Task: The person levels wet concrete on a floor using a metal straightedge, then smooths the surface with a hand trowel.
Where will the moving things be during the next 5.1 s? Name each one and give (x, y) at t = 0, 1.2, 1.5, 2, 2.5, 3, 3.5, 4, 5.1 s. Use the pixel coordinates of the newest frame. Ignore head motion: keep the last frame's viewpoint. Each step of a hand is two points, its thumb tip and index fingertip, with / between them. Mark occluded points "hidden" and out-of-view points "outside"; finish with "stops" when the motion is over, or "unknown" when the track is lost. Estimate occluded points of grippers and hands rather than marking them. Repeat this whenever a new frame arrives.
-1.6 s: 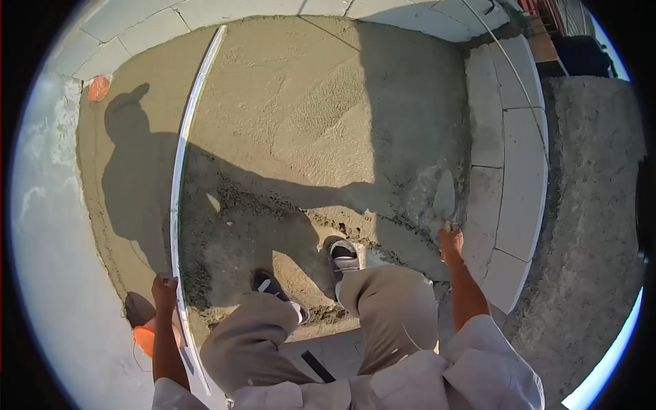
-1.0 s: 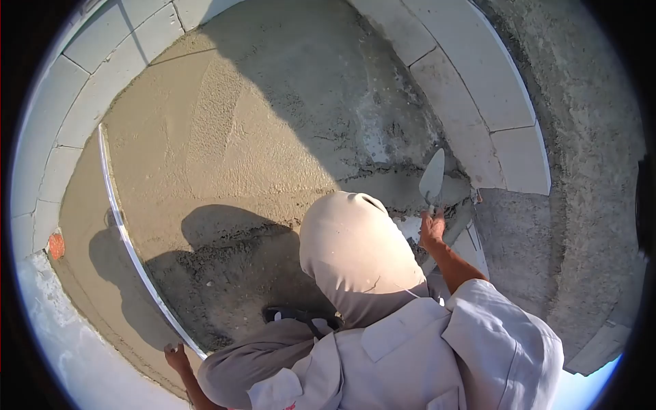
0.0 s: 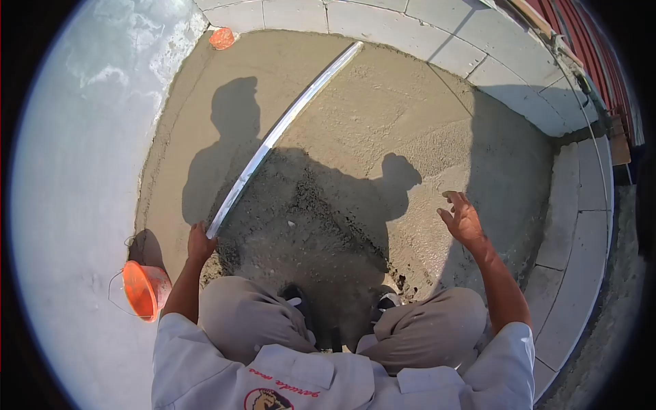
long metal straightedge: (246, 176) (273, 188) (301, 194) (323, 212) (334, 218) (357, 218) (371, 215) (366, 204) (303, 238)
left hand: (214, 239)/(201, 222) (225, 262)/(221, 247) (246, 268)/(242, 254) (248, 297)/(242, 284) (254, 299)/(250, 287) (263, 296)/(259, 285) (259, 283)/(256, 271) (274, 265)/(273, 251) (249, 279)/(245, 265)
right hand: (440, 212)/(445, 195) (294, 170)/(290, 160) (329, 172)/(324, 166) (364, 182)/(358, 171) (378, 187)/(373, 178) (395, 195)/(398, 187) (414, 198)/(413, 187) (422, 180)/(419, 168) (430, 173)/(427, 157)

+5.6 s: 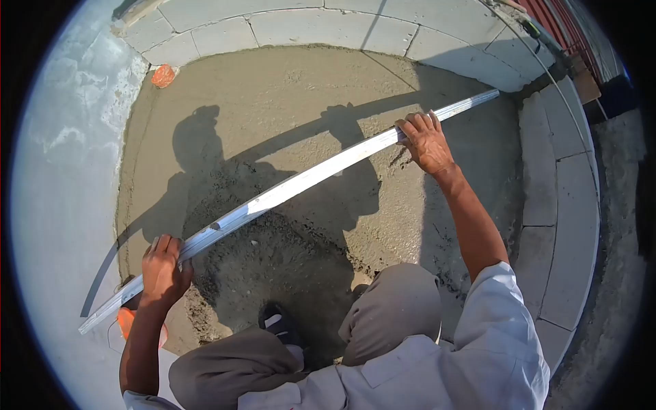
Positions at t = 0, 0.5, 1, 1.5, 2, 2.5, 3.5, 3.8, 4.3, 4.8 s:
long metal straightedge: (297, 184) (274, 157) (275, 172) (331, 150) (335, 163) (315, 174) (355, 173) (354, 165) (357, 163) (361, 178)
left hand: (184, 263)/(179, 249) (228, 183)/(228, 169) (249, 190)/(247, 181) (245, 199)/(244, 185) (248, 211)/(248, 198) (248, 214)/(248, 201) (252, 228)/(252, 212) (260, 218)/(261, 203) (261, 215)/(263, 203) (264, 225)/(266, 213)
right hand: (402, 141)/(399, 123) (419, 120)/(417, 106) (414, 121)/(411, 108) (403, 129)/(402, 117) (407, 140)/(406, 129) (403, 145)/(401, 131) (413, 157)/(414, 144) (415, 146)/(415, 134) (417, 143)/(417, 131) (425, 160)/(424, 148)

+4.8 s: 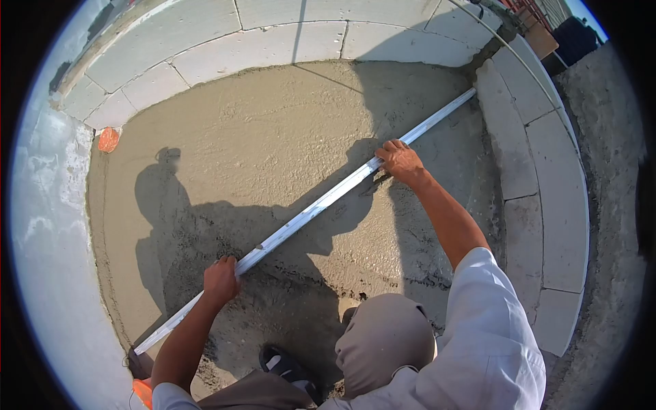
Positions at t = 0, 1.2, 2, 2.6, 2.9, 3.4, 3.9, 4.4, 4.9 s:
long metal straightedge: (318, 206) (323, 207) (320, 201) (312, 196) (323, 198) (324, 217) (327, 235) (320, 214) (307, 195)
left hand: (235, 278)/(233, 265) (248, 278)/(245, 266) (244, 275)/(241, 262) (232, 284)/(227, 272) (244, 272)/(241, 258) (232, 290)/(230, 277) (229, 305)/(227, 292) (223, 295)/(220, 280) (231, 275)/(228, 263)
right hand: (382, 167)/(379, 154) (390, 162)/(386, 149) (384, 155)/(381, 141) (366, 154)/(363, 141) (386, 158)/(383, 144) (382, 183)/(379, 170) (381, 206)/(379, 192) (378, 179)/(375, 168) (366, 152)/(362, 139)

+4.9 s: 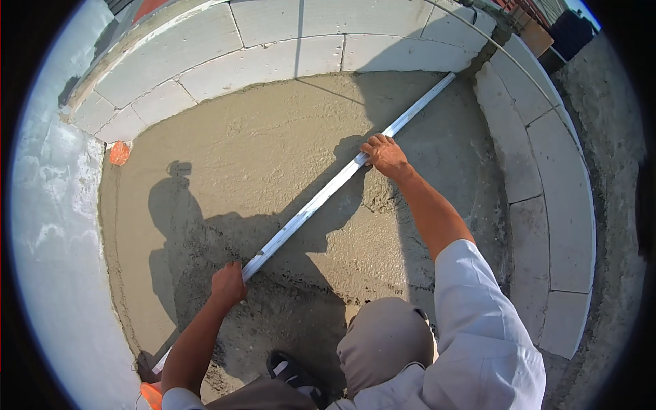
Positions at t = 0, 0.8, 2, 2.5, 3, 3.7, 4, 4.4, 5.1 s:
long metal straightedge: (312, 206) (316, 203) (278, 252) (251, 249) (230, 258) (224, 304) (222, 285) (201, 293) (196, 316)
left hand: (240, 283)/(237, 271) (229, 287)/(224, 271) (226, 298)/(221, 284) (218, 290)/(213, 280) (190, 322)/(183, 307) outside outside (205, 409)/(191, 406) (212, 391)/(199, 390)
right hand: (368, 163)/(364, 150) (385, 160)/(383, 147) (384, 193)/(378, 178) (373, 172)/(367, 158) (378, 162)/(368, 149) (249, 251)/(228, 233) (212, 291)/(204, 280) (196, 330)/(187, 320) (193, 331)/(173, 322)

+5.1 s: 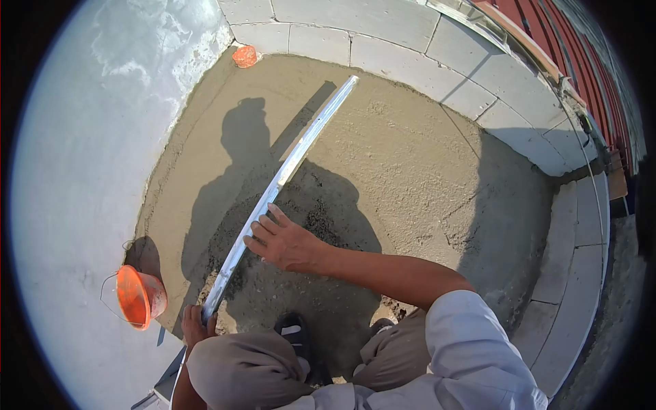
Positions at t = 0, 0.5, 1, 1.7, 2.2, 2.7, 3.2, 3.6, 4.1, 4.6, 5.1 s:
long metal straightedge: (244, 240) (220, 217) (224, 190) (229, 186) (249, 161) stops
left hand: (214, 318)/(201, 310) (208, 283)/(199, 280) (213, 272)/(203, 266) (235, 273)/(234, 258) (297, 193)/(292, 172) (396, 111)/(393, 98) (480, 31)/(475, 17) (484, 24)/(483, 15) (480, 21)/(487, 22) (491, 28)/(490, 28) (498, 27)/(503, 29)
right hand: (264, 254)/(249, 235) (368, 222)/(364, 193) (419, 319)/(426, 287) (414, 298)/(420, 269) (433, 243)/(438, 232) (475, 249)/(484, 241) (502, 316)/(514, 312) (490, 362)/(503, 358) (490, 365)/(503, 361) (492, 358)/(506, 354) (500, 348)/(513, 344)

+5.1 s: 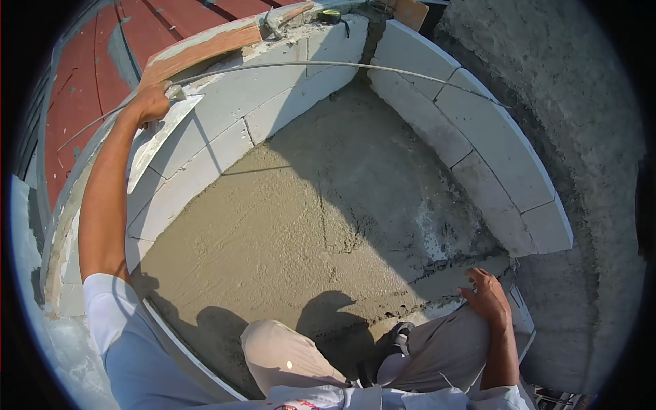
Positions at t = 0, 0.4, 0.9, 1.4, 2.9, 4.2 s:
rectangular finishing trowel: (162, 125) (162, 137) (290, 258) (368, 207) (361, 207) (270, 183)
left hand: (159, 107)/(169, 88) (154, 124)/(170, 93) (300, 262)/(304, 246) (141, 156)/(121, 136) (130, 164)/(123, 134) (133, 166)/(125, 134)
right hand: (462, 292)/(469, 273) (455, 289)/(462, 269) (320, 267)/(315, 240) (381, 216)/(387, 217) (364, 213)/(369, 212) (277, 184)/(279, 177)

